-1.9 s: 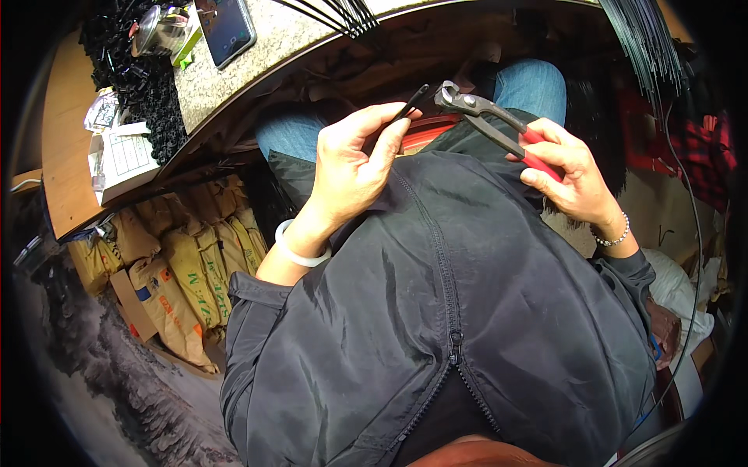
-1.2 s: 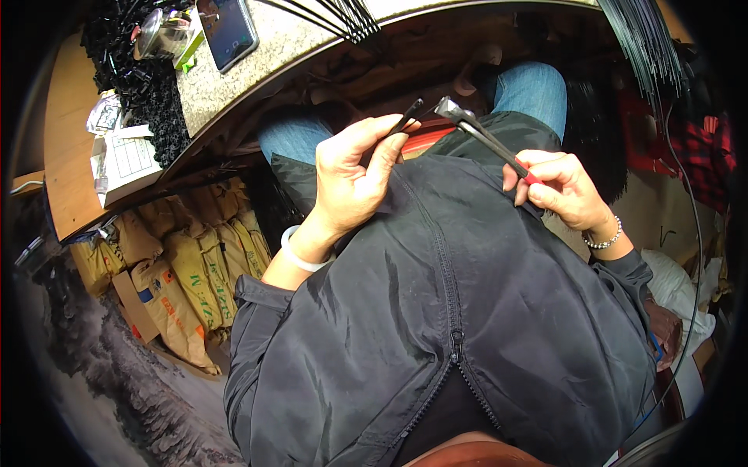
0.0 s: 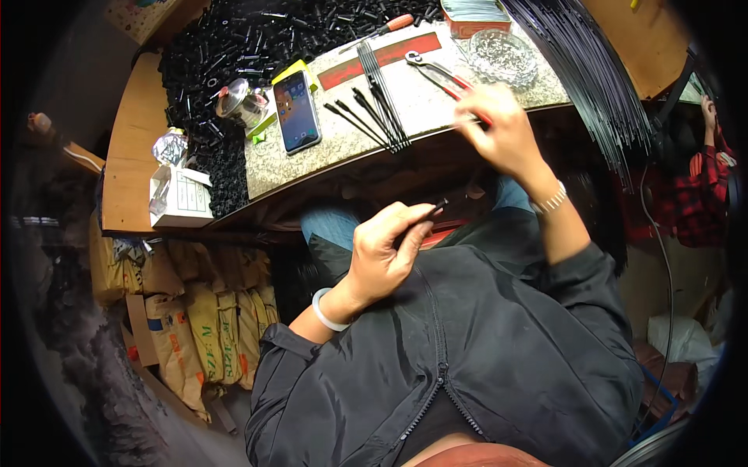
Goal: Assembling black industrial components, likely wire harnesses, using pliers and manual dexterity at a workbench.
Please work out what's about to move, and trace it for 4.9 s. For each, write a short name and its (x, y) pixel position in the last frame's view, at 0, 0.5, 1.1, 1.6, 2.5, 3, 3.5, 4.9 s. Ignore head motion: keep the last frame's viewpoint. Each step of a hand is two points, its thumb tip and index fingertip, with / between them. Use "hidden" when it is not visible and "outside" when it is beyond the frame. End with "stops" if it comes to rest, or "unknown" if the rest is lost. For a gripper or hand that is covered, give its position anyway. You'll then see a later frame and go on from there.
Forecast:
single black umbrella rib: (430, 212) (540, 185) (451, 72) (411, 72) hidden hidden hidden hidden
bundle of hinged black umbrella ribs: (383, 117) (383, 117) (383, 117) (390, 116) (401, 136) (404, 149) stops
thin silver wire: hidden hidden hidden hidden (466, 6) (391, 40) (388, 46) (387, 48)
left hand: (426, 223)/(436, 206) (509, 204)/(525, 171) (405, 187)/(358, 140) (425, 153)/(399, 94) (411, 156)/(445, 131) (413, 148)/(448, 131) (423, 156)/(449, 134) (421, 156)/(447, 135)
right hand: (462, 131)/(466, 118) (542, 194)/(530, 174) (479, 7)/(465, 10) (395, 23)/(391, 31) (475, 9)/(476, 5) (402, 32)/(400, 28) (399, 39)/(398, 36) (396, 42)/(397, 37)

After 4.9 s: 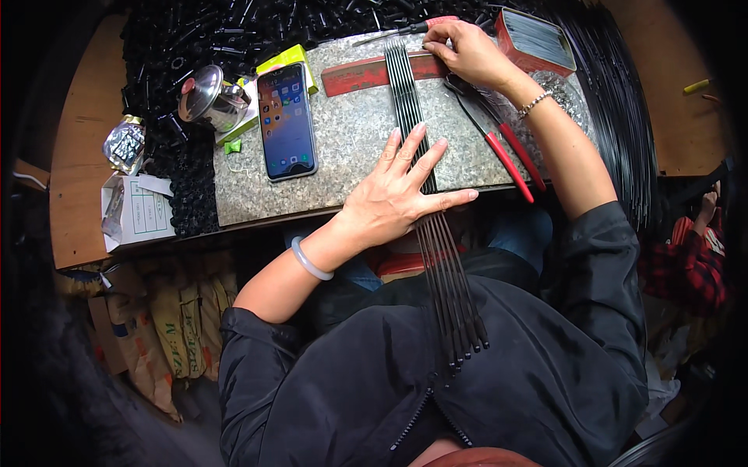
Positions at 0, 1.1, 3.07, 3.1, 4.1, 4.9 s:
thin silver wire: (415, 50) (409, 48) (394, 46) (392, 45) (377, 48) (398, 45)
right hand: (430, 46)/(430, 39) (423, 41)/(424, 38) (414, 39)/(416, 34) (414, 39)/(415, 35) (392, 36)/(394, 32) (410, 38)/(419, 41)

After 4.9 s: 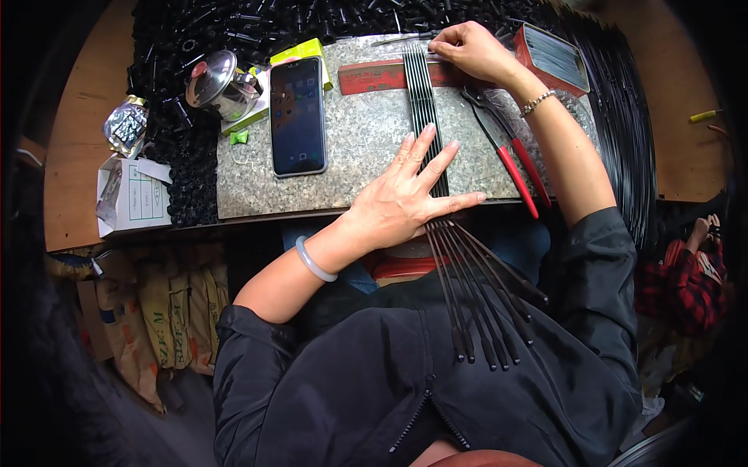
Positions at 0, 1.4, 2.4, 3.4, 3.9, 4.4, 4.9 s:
bundle of hinged black umbrella ribs: (441, 221) (441, 221) (442, 222) (442, 190) (497, 289) (490, 300) (491, 305)
thin silver wire: hidden hidden hidden (541, 52) (591, 60) (552, 291) (559, 283)
left hand: (432, 209)/(484, 194) (434, 203)/(485, 195) (436, 208)/(486, 194) (456, 251)/(481, 188) (518, 271)/(552, 232) (511, 264)/(535, 245) (511, 271)/(539, 250)
right hand: (430, 44)/(437, 47) (423, 42)/(425, 41) (426, 41)/(418, 39) (549, 58)/(553, 54) (598, 55)/(596, 50) (571, 284)/(581, 293) (578, 285)/(590, 294)

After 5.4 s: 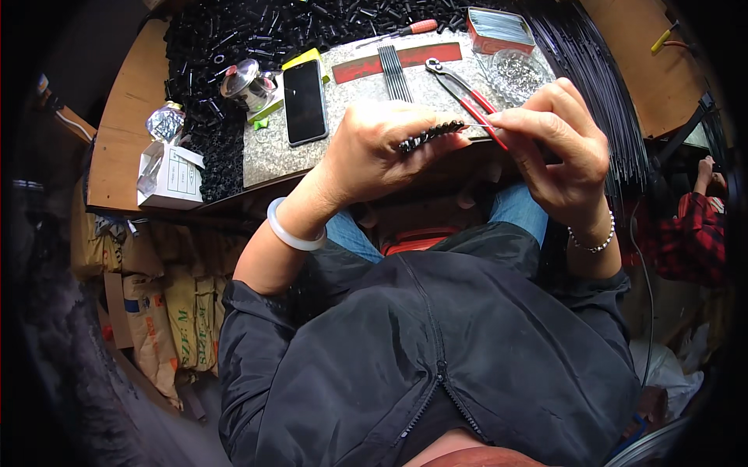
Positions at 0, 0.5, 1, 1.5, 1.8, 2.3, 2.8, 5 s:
bundle of hinged black umbrella ribs: (425, 137) (432, 141) (435, 143) (433, 143) (431, 142) (486, 159) (515, 217) (448, 259)
thin silver wire: (477, 125) (466, 134) (460, 136) (442, 140) (436, 139) hidden hidden (455, 148)
left hand: (445, 139)/(456, 125) (448, 156)/(450, 131) (452, 161)/(443, 133) (454, 159)/(448, 140) (433, 178)/(451, 119) (431, 146)/(426, 93) (357, 204)/(362, 208) outside
right hand: (504, 131)/(498, 115) (485, 137)/(479, 120) (482, 140)/(475, 122) (464, 156)/(452, 124) (476, 160)/(489, 73) (520, 147)/(508, 154) (463, 304)/(481, 246) (467, 165)/(447, 181)

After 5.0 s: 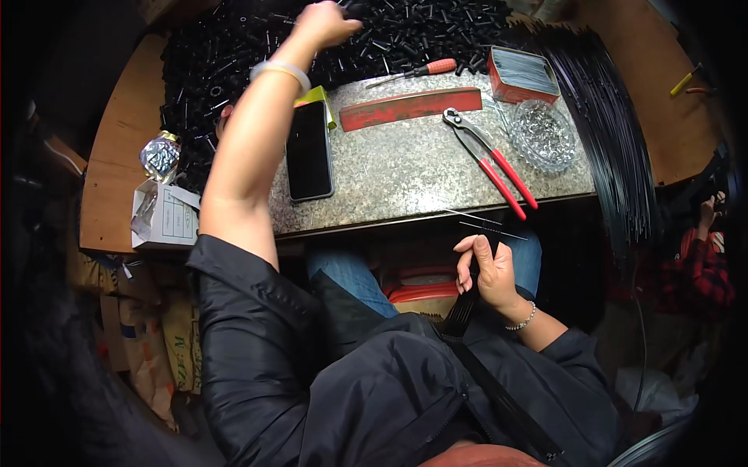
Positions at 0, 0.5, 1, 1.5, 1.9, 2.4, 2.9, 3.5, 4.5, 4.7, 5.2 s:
bundle of hinged black umbrella ribs: (453, 333) (458, 342) (448, 360) (447, 369) stops
thin silver wire: (491, 230) (497, 244) (482, 263) (477, 273) (470, 272) (468, 268) (464, 267) (466, 267) (461, 274) (463, 273) (461, 267)
thin silver wire: (467, 216) (475, 227) (447, 247) (452, 267) (468, 268) (465, 258) (462, 259) (465, 258) (456, 270) (460, 265) (456, 259)
slim black plastic runner tube: hidden hidden (376, 208) (390, 255) (415, 257) (420, 253) (432, 251) (440, 254) (440, 269) (438, 260) (438, 255)
black plastic flanged top cap: hidden hidden (356, 210) (366, 256) (391, 259) (392, 244) (394, 246) (389, 253) (387, 279) (391, 269) (395, 265)
left hand: (341, 28)/(339, 21) (399, 49)/(400, 43) (389, 214)/(407, 210) (401, 264)/(419, 253) (428, 269)/(439, 258) (418, 249)/(446, 241) (431, 251)/(441, 248) (437, 257)/(448, 249) (436, 290)/(444, 260) (432, 282)/(441, 259) (433, 275)/(440, 265)
right hand: (480, 237)/(457, 250) (485, 246)/(460, 259) (471, 273)/(456, 275) (463, 289)/(455, 284) (457, 293)/(444, 280) (456, 290)/(443, 283) (452, 289)/(436, 282) (450, 290)/(436, 283) (458, 296)/(431, 291) (456, 295)/(427, 293) (458, 288)/(424, 293)

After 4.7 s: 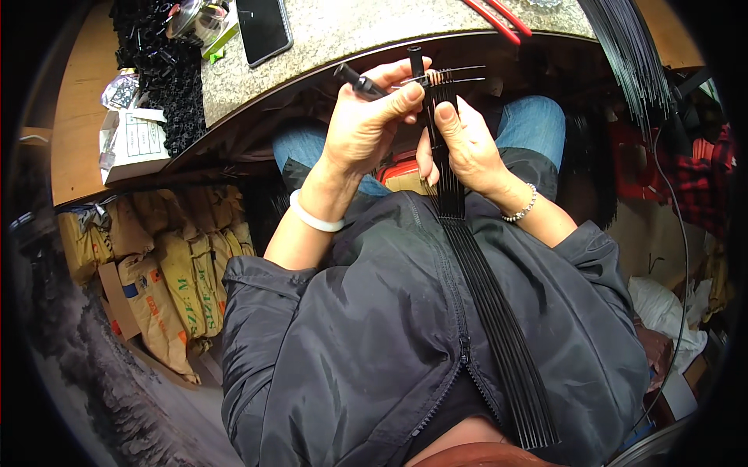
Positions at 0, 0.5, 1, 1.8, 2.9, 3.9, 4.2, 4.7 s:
black plastic flanged top cap: (360, 83) (366, 81) (362, 81) (332, 85) (393, 17) (409, 34) (410, 36) (422, 43)
left hand: (415, 90)/(423, 68) (415, 86)/(423, 79) (410, 88)/(418, 84) (394, 75)/(391, 65) (374, 1)/(404, 4) (420, 46)/(434, 55) (421, 52)/(434, 58) (433, 91)/(443, 49)
right hand: (448, 101)/(414, 119) (449, 95)/(411, 121) (446, 95)/(409, 115) (451, 88)/(425, 145) unknown

